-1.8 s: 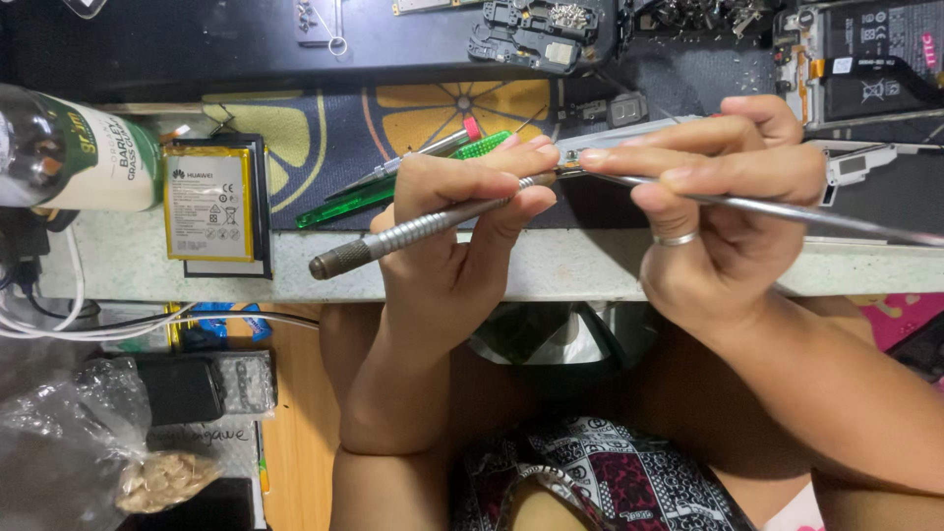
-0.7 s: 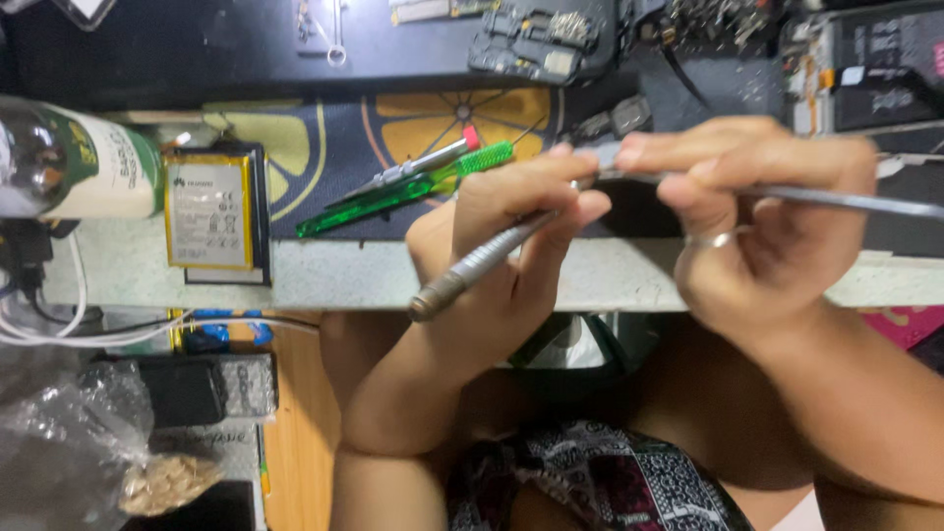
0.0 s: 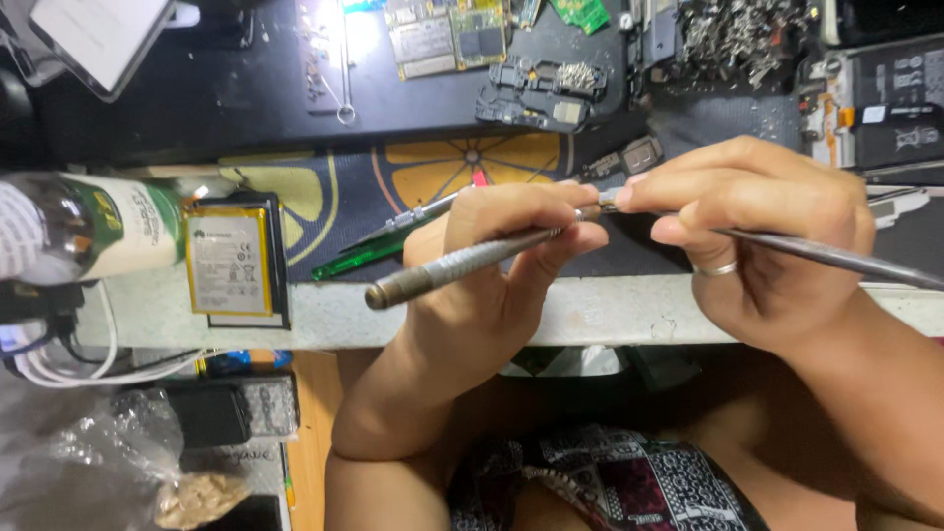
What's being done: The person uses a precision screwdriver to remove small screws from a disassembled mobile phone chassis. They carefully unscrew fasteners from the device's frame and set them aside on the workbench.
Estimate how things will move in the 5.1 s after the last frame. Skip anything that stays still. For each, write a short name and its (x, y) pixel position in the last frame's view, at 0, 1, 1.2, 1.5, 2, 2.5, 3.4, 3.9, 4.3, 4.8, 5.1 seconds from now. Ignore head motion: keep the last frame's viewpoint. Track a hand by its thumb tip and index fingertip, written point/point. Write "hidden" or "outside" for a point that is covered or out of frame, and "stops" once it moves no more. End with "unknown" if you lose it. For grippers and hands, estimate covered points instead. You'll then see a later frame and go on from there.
ribbed metal precision knife: (475, 258) (515, 253) (471, 205) (547, 297) (516, 277) (516, 290) (454, 289) (442, 293) (448, 312) (425, 270) (423, 262)
long metal tweezers: (789, 245) (784, 226) (784, 219) (764, 236) (754, 229) (802, 241) (755, 188) (751, 183) (757, 186) (733, 251) (727, 247)
thin silver phone frame: (611, 198) (601, 204) (603, 205) (596, 205) (577, 193) (600, 209) (585, 195) (577, 193) (579, 197) (579, 212) (577, 209)
left hand: (594, 232)/(551, 206) (602, 220)/(568, 210) (587, 206)/(544, 192) (594, 250)/(571, 241) (582, 231)/(554, 221) (593, 249)/(564, 227) (558, 236)/(523, 219) (544, 242)/(504, 226) (548, 253)/(501, 235) (545, 245)/(496, 236) (544, 246)/(504, 237)
right hand: (652, 207)/(676, 229) (658, 213)/(699, 184) (672, 218)/(713, 185) (675, 226)/(715, 194) (648, 214)/(703, 189) (638, 224)/(641, 211) (632, 190)/(664, 179) (632, 183)/(675, 170) (632, 190)/(670, 178) (629, 237)/(646, 227) (628, 228)/(645, 223)

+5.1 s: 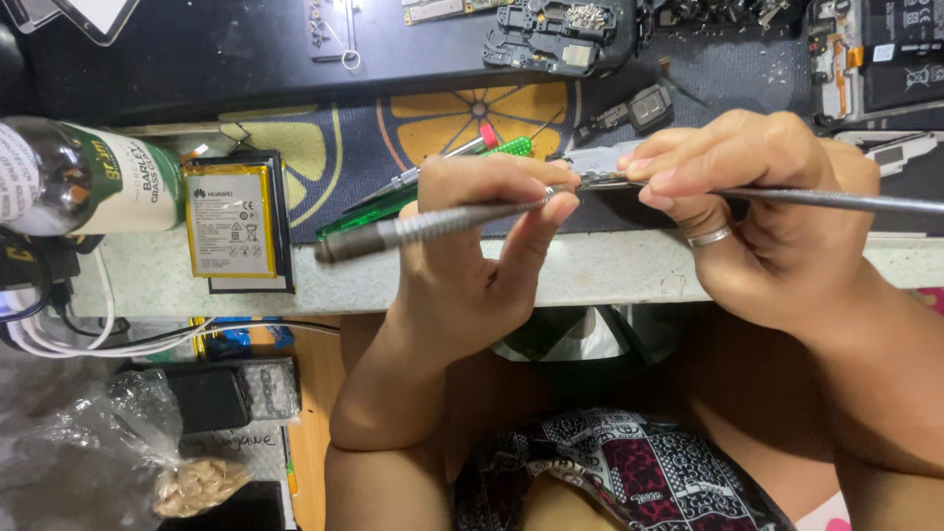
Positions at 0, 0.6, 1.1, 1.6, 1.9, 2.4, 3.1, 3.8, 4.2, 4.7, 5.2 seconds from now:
ribbed metal precision knife: (440, 223) (486, 343) (477, 332) (444, 280) (415, 201) (426, 172) (504, 345) (561, 335) (505, 231) (499, 224) (418, 234)
long metal tweezers: (767, 195) (766, 191) (768, 191) (769, 187) (765, 184) (760, 178) (760, 190) (783, 203) (783, 212) (777, 247) (774, 163)
left hand: (567, 204)/(528, 191) (585, 230)/(532, 238) (571, 231)/(532, 250) (567, 216)/(519, 201) (535, 199)/(484, 188) (518, 176)/(473, 173) (599, 241)/(546, 253) (594, 238)/(610, 212) (585, 191)/(566, 140) (587, 203)/(535, 176) (541, 203)/(466, 188)
right hand: (657, 182)/(677, 174) (650, 185)/(673, 172) (650, 183)/(674, 170) (655, 176)/(677, 167) (658, 176)/(685, 166) (655, 172)/(681, 163) (655, 182)/(676, 170) (653, 189)/(679, 175) (653, 190)/(675, 178) (633, 196)/(644, 203) (640, 166)/(672, 151)

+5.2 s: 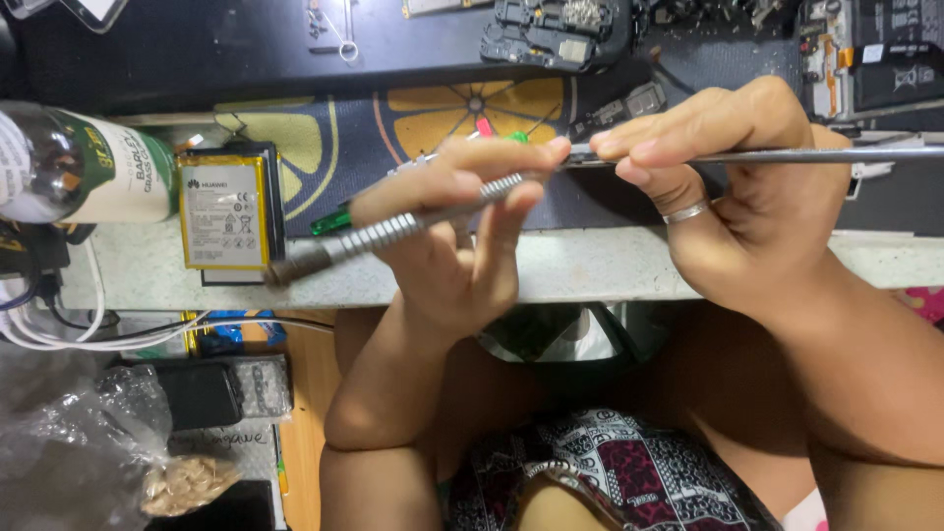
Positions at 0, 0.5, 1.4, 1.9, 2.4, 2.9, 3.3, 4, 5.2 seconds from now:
ribbed metal precision knife: (413, 223) (434, 277) (494, 331) (475, 296) (404, 214) (541, 333) (450, 240) (443, 267) (434, 233)
long metal tweezers: (760, 156) (736, 145) (746, 147) (742, 149) (737, 171) (736, 168) (740, 178) (742, 147) (743, 132)
left hand: (534, 194)/(460, 176) (543, 208)/(477, 207) (570, 230)/(517, 251) (563, 214)/(521, 231) (527, 202)/(451, 179) (572, 206)/(553, 265) (580, 197)/(536, 188) (556, 198)/(514, 216) (546, 180)/(496, 184)
right hand: (631, 160)/(662, 145) (628, 150)/(669, 136) (631, 158)/(670, 140) (630, 159)/(664, 142) (630, 167)/(649, 159) (628, 168)/(651, 158) (630, 173)/(650, 164) (632, 157)/(665, 140) (640, 138)/(684, 119)

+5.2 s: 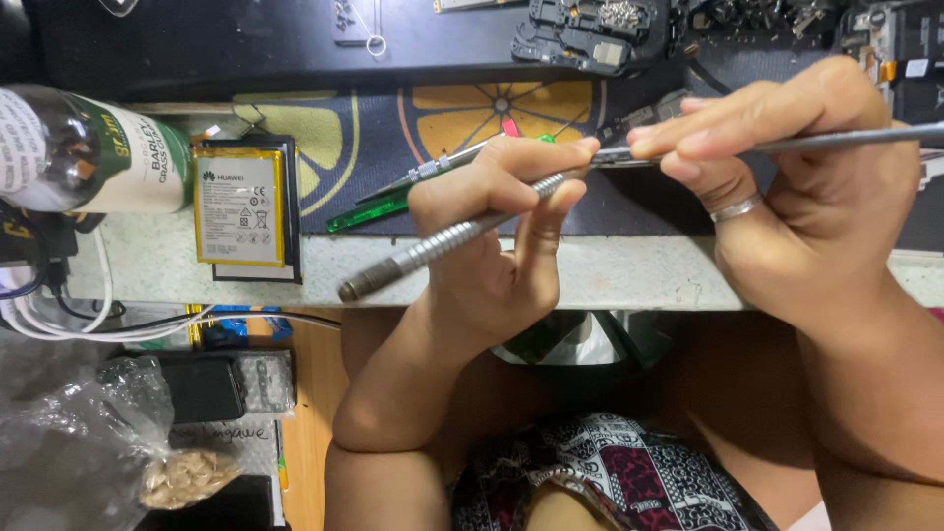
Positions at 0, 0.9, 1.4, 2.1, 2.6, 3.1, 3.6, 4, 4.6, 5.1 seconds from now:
ribbed metal precision knife: (457, 236) (433, 145) (464, 307) (533, 347) (516, 337) (493, 313) (516, 340) (505, 328) (485, 312) (496, 314)
long metal tweezers: (789, 145) (816, 160) (789, 168) (801, 171) (827, 177) (830, 180) (825, 179) (822, 183) (804, 165) (797, 156)
thin silver phone frame: (614, 155) (622, 153) (625, 153) (632, 153) (640, 155) (645, 153) (649, 152) (647, 153) (623, 156) (619, 156)
left hand: (576, 186)/(526, 188) (558, 164)/(489, 150) (592, 229)/(516, 242) (620, 234)/(550, 273) (616, 239)/(547, 271) (614, 225)/(546, 253) (617, 232)/(550, 259) (618, 256)/(553, 260) (592, 240)/(538, 249) (600, 230)/(544, 247)
right hand: (676, 146)/(725, 128) (672, 169)/(697, 160) (662, 170)/(688, 165) (667, 169)/(691, 163) (664, 177)/(696, 166) (665, 175)/(695, 164) (662, 177)/(696, 162) (662, 175)/(694, 160) (668, 166)/(702, 154) (668, 164)/(704, 147)

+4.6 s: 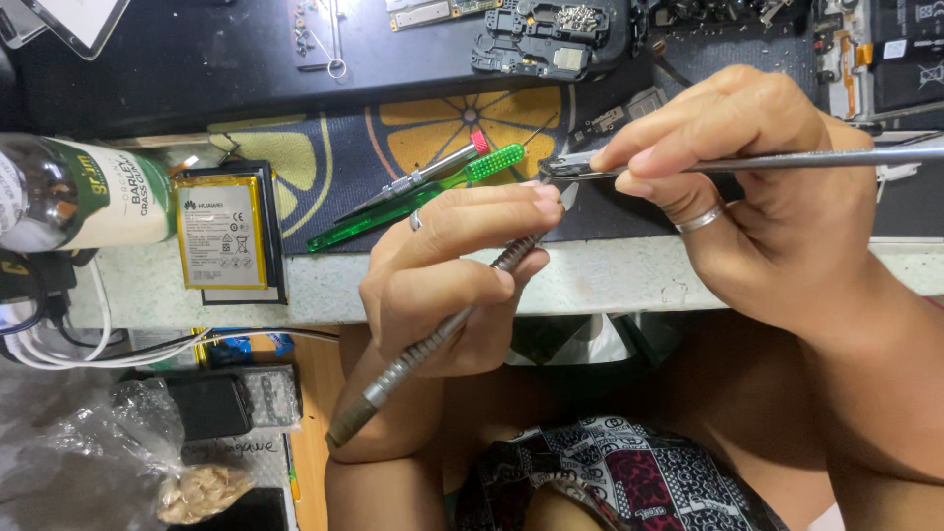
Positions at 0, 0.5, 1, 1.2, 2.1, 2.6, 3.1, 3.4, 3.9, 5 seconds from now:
ribbed metal precision knife: (445, 327) (459, 328) (425, 263) (405, 199) (374, 201) (431, 305) (476, 334) (442, 284) (433, 211) (447, 180)
long metal tweezers: (760, 162) (752, 153) (752, 153) (752, 152) (737, 171) (738, 155) (742, 147) (761, 174) (713, 314) (762, 202)
thin silver phone frame: (581, 162) (578, 162) (578, 161) (579, 159) (565, 161) (577, 161) (582, 155) (585, 163) (697, 156) (613, 154)
left hand: (552, 249)/(492, 263) (561, 238)/(500, 260) (538, 212)/(484, 202) (513, 193)/(454, 182) (450, 175)/(400, 169) (559, 250)/(483, 225) (584, 241)/(522, 245) (583, 219)/(514, 201) (549, 191)/(501, 181) (575, 161)/(516, 154)
right hand: (627, 169)/(657, 156) (627, 167)/(660, 149) (630, 162)/(656, 151) (633, 159)/(659, 148) (614, 167)/(645, 150) (617, 168)/(652, 146) (620, 163)/(654, 146) (615, 181)/(636, 176) (541, 241)/(532, 262) (646, 180)/(667, 176)

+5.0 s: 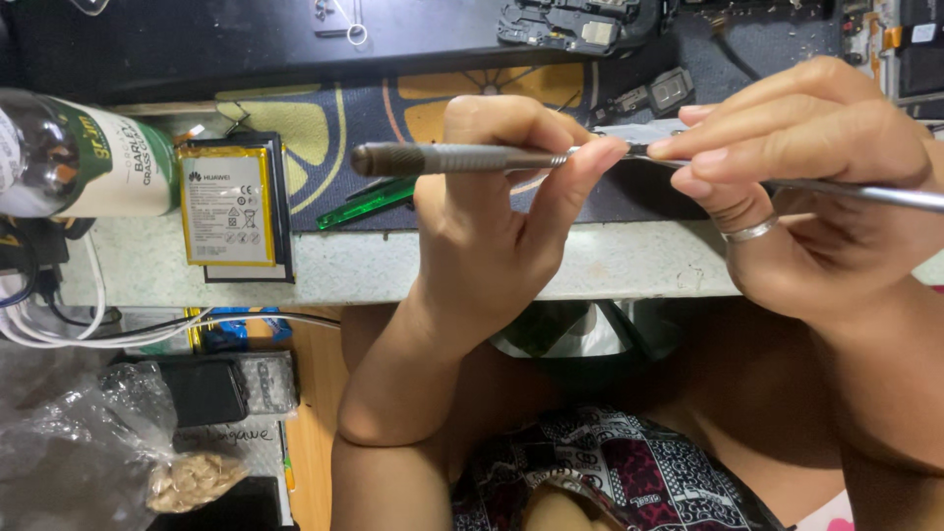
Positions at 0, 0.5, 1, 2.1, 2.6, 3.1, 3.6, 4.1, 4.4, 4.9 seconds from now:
ribbed metal precision knife: (475, 158) (479, 151) (463, 168) (433, 99) (469, 138) (680, 131) (580, 135) (604, 128) (565, 128) (442, 188)
long metal tweezers: (804, 186) (795, 193) (785, 139) (650, 84) (667, 81) (765, 49) (786, 64) (774, 60) (773, 60) (754, 55)
thin silver phone frame: (649, 134) (641, 138) (612, 138) (596, 119) (628, 103) hidden hidden hidden (624, 137) (593, 148)
left hand: (608, 142)/(550, 131) (605, 144)/(548, 129) (594, 154)/(539, 131) (569, 96)/(523, 96) (579, 112)/(527, 108) (582, 147)/(609, 100) (623, 125)/(620, 112) (621, 132)/(625, 112) (636, 127)/(614, 121) (567, 156)/(540, 152)
right hand: (679, 164)/(704, 158) (666, 168)/(693, 168) (649, 137)/(676, 130) (683, 82)/(680, 91) (700, 70)/(681, 88) (671, 105)/(694, 94) (632, 129)/(666, 119) (635, 120)/(661, 115) (639, 122)/(667, 113) (636, 112)/(667, 106)

